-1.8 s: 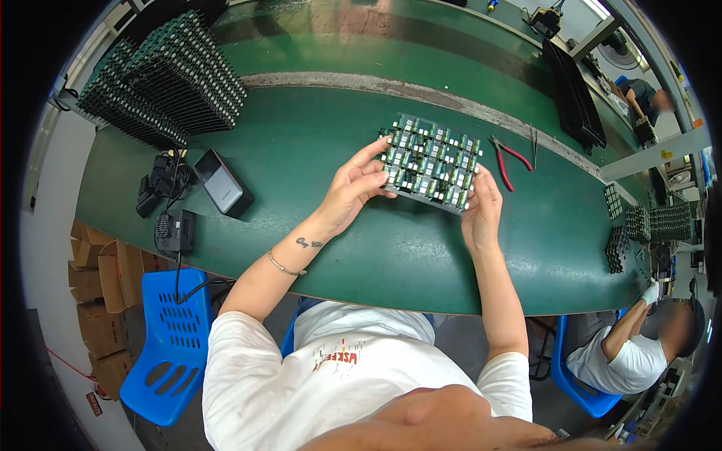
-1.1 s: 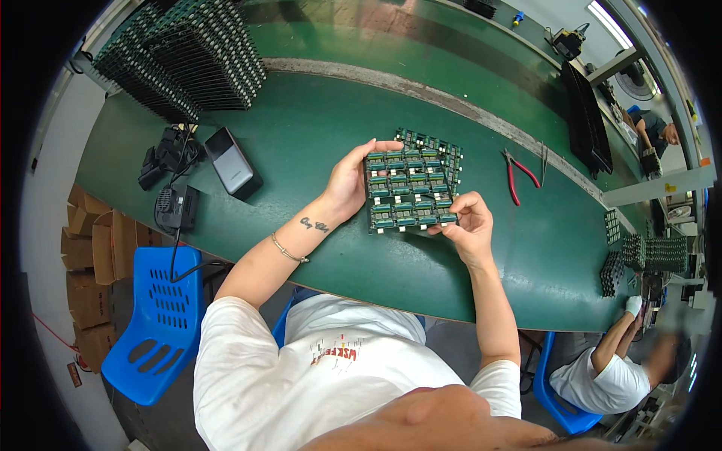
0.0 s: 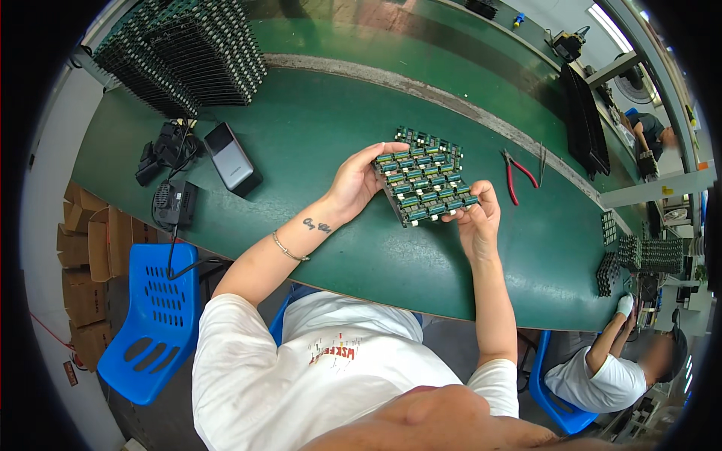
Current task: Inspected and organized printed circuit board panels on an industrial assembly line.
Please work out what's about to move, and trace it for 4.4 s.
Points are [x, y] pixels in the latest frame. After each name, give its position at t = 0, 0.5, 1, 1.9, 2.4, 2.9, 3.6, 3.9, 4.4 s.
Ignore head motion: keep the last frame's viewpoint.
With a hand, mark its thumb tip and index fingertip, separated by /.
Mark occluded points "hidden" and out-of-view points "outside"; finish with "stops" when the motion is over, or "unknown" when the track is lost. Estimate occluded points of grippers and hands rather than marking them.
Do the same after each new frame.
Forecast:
green circuit board panel with black underside: [424, 185] [443, 205] [442, 196] [445, 202] [447, 201] [447, 202] [450, 222] [431, 237] [432, 236]
left hand: [381, 147]/[405, 148] [401, 162]/[420, 162] [400, 187]/[414, 167] [407, 216]/[421, 184] [406, 217]/[422, 185] [404, 220]/[423, 188] [404, 222]/[425, 194] [417, 219]/[425, 213] [420, 218]/[425, 218]
right hand: [471, 203]/[474, 191] [498, 184]/[482, 183] [509, 185]/[469, 159] [496, 179]/[455, 163] [499, 179]/[457, 161] [499, 180]/[457, 163] [485, 179]/[445, 172] [456, 186]/[421, 191] [452, 188]/[419, 194]

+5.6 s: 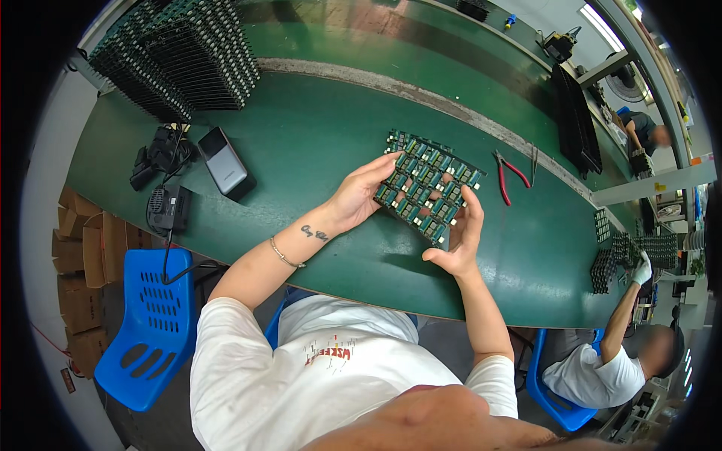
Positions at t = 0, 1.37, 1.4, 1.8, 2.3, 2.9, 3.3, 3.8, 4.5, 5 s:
green circuit board panel with black underside: [426, 188] [429, 194] [429, 194] [414, 184] [408, 192] [416, 190] stops
left hand: [394, 166]/[415, 157] [409, 183]/[417, 158] [410, 185]/[418, 159] [376, 169]/[418, 160] [347, 162]/[402, 163] [354, 164]/[409, 164] [352, 169]/[405, 166] [357, 170]/[409, 170] [361, 171]/[418, 169] [369, 165]/[420, 158]
right hand: [417, 261]/[459, 187] [401, 257]/[448, 195] [401, 258]/[450, 194] [460, 205]/[471, 176] [453, 219]/[442, 229] [465, 213]/[450, 223] [465, 219]/[446, 217] [465, 222]/[445, 219] [497, 175]/[498, 166] [494, 188]/[524, 175]

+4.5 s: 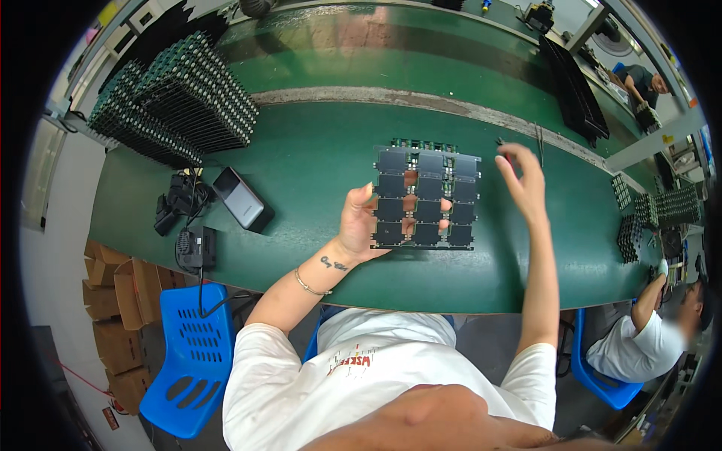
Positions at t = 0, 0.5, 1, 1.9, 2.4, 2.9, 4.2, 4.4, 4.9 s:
green circuit board panel with black underside: [426, 198] [425, 197] [428, 198] [426, 202] [426, 200] [426, 197] [432, 209] [429, 201] [148, 21]
red-handled cutting pliers: [511, 158] [511, 158] [513, 175] [471, 226] [467, 226] [466, 218] [519, 164] [516, 161] [517, 167]
left hand: [366, 187]/[421, 174] [373, 180]/[421, 163] [381, 174]/[421, 161] [384, 171]/[425, 169] [387, 171]/[427, 172] [381, 166]/[423, 169] [385, 171]/[427, 174] [373, 159]/[419, 158] [181, 29]/[174, 1]
right hand: [504, 163]/[503, 153] [505, 176]/[532, 156] [512, 184]/[522, 173] [458, 228]/[470, 208] [457, 226]/[470, 210] [450, 221]/[467, 208] [508, 163]/[518, 155] [508, 164]/[516, 154] [508, 170]/[522, 154]

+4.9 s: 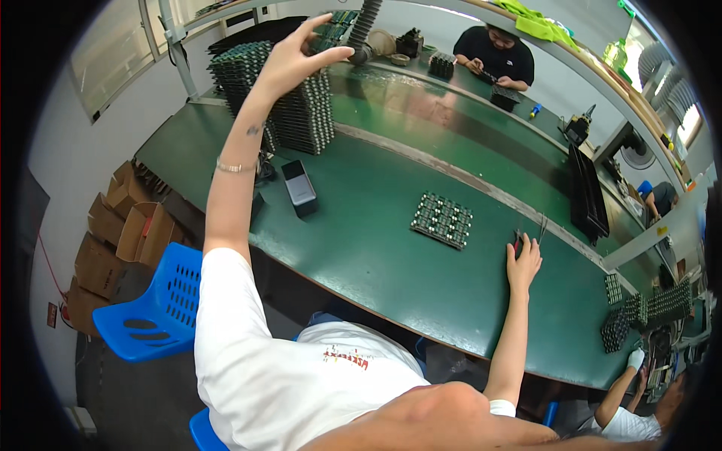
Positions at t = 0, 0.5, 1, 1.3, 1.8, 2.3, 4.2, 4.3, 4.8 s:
green circuit board panel with black underside: [331, 30] [297, 51] [301, 54] [295, 62] stops
green circuit board panel with black underside: [442, 219] [442, 219] [442, 219] [442, 219] [442, 219] [451, 212] [434, 235] [434, 235] [440, 233]
left hand: [337, 47]/[333, 24] [319, 63]/[298, 51] [319, 69]/[295, 52] [406, 160]/[417, 116] [423, 239]/[448, 186] [428, 213]/[433, 182] [417, 207]/[437, 206] stops
right hand: [511, 247]/[525, 236] [508, 245]/[521, 233] [506, 247]/[517, 236] [505, 245]/[517, 236] [489, 235]/[496, 222] [474, 217]/[475, 207] [461, 247]/[467, 232] [464, 246]/[468, 231] [483, 232]/[476, 225]

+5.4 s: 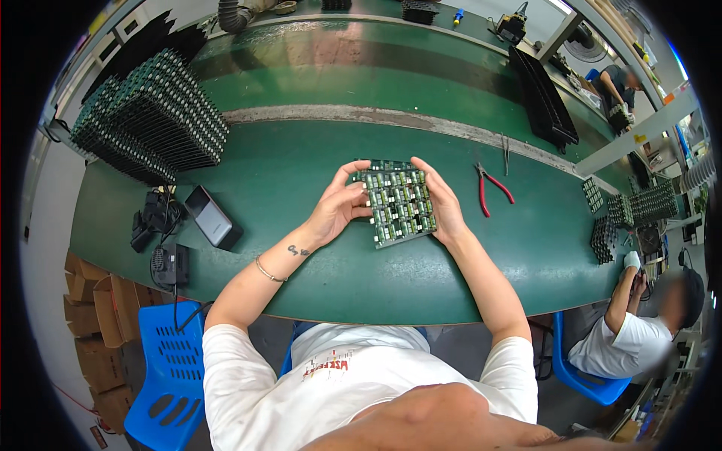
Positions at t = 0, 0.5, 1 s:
green circuit board panel with black underside: [399, 206] [393, 201] [391, 192]
left hand: [357, 188]/[369, 167] [351, 204]/[365, 182] [356, 208]/[364, 180]

